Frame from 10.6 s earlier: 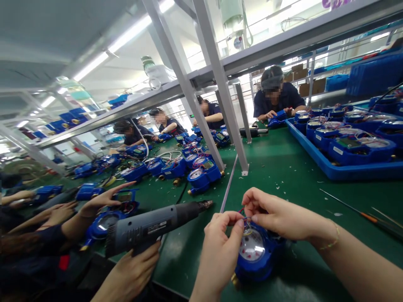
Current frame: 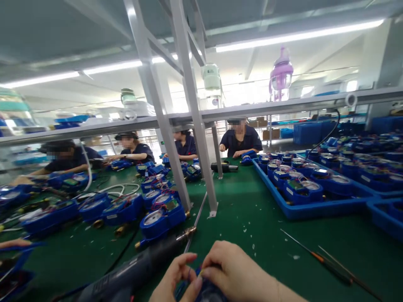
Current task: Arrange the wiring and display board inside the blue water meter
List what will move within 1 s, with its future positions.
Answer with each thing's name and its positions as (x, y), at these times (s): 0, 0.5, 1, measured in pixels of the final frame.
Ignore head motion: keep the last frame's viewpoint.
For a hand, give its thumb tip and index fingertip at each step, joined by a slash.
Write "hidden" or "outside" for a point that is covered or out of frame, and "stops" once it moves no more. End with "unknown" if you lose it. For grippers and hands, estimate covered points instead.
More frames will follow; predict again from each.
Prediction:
blue water meter: (211, 292) (205, 293) outside
right hand: (206, 275)/(202, 279) (203, 286)/(202, 279) (204, 298)/(206, 297)

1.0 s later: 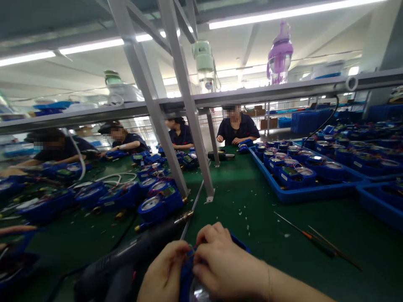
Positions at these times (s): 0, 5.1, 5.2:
blue water meter: (205, 277) (215, 266) (211, 274)

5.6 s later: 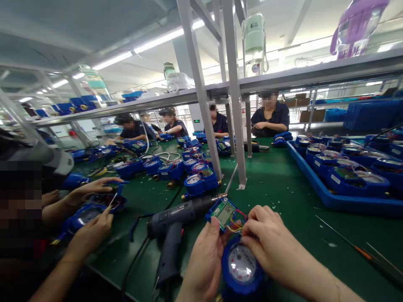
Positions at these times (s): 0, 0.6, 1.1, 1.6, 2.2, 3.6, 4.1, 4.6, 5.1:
blue water meter: (244, 262) (249, 255) stops
display board in blue frame: (222, 214) (233, 207) (234, 209) (234, 210) (232, 208) hidden hidden (227, 208) (229, 212)
bundle of colored wires: (236, 223) (243, 222) (249, 222) (247, 219) (245, 219) (241, 210) (240, 209) (243, 211) (244, 218)
left hand: (217, 216)/(227, 207) (232, 209)/(238, 201) (234, 214)/(235, 203) (234, 216)/(229, 199) (235, 213)/(231, 201) unknown
right hand: (247, 238)/(246, 244) (252, 229)/(250, 227) (257, 225)/(255, 229) (251, 226)/(256, 239) (254, 223)/(255, 230) (245, 228)/(240, 222) (241, 229)/(239, 235) (245, 228)/(244, 234) (247, 236)/(244, 244)

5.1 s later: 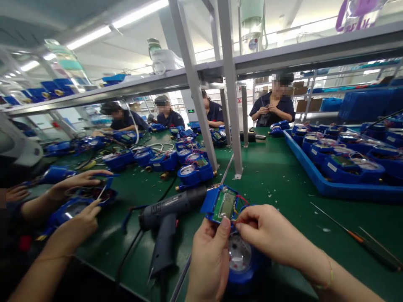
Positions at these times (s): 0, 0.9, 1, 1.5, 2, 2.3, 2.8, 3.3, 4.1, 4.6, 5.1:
blue water meter: (243, 256) (243, 256) (243, 256) (243, 256) (243, 256) (243, 256) (249, 249) (249, 245) (254, 247) (253, 256) (256, 253)
display board in blue frame: (222, 205) (222, 206) (222, 207) (223, 207) (223, 206) (225, 206) (229, 203) (228, 189) (228, 192) (236, 194) (226, 205)
bundle of colored wires: (239, 210) (238, 213) (238, 214) (238, 216) (241, 216) (241, 216) (244, 217) (242, 210) (242, 211) (249, 222) (251, 227)
left hand: (228, 217)/(219, 196) (228, 217)/(218, 197) (229, 218)/(219, 198) (229, 216)/(220, 197) (225, 214)/(218, 196) (228, 217)/(221, 195) (224, 206)/(224, 190) (226, 191)/(228, 187) (224, 191)/(228, 189) (232, 191)/(233, 191) (221, 206)/(221, 193)
right hand: (242, 228)/(238, 236) (241, 226)/(241, 237) (240, 227)/(240, 236) (240, 222)/(240, 231) (262, 202)/(264, 207) (249, 224)/(251, 232) (264, 219)/(263, 219) (270, 224)/(256, 222) (253, 215)/(257, 221) (263, 221)/(266, 228) (275, 241)/(271, 250)

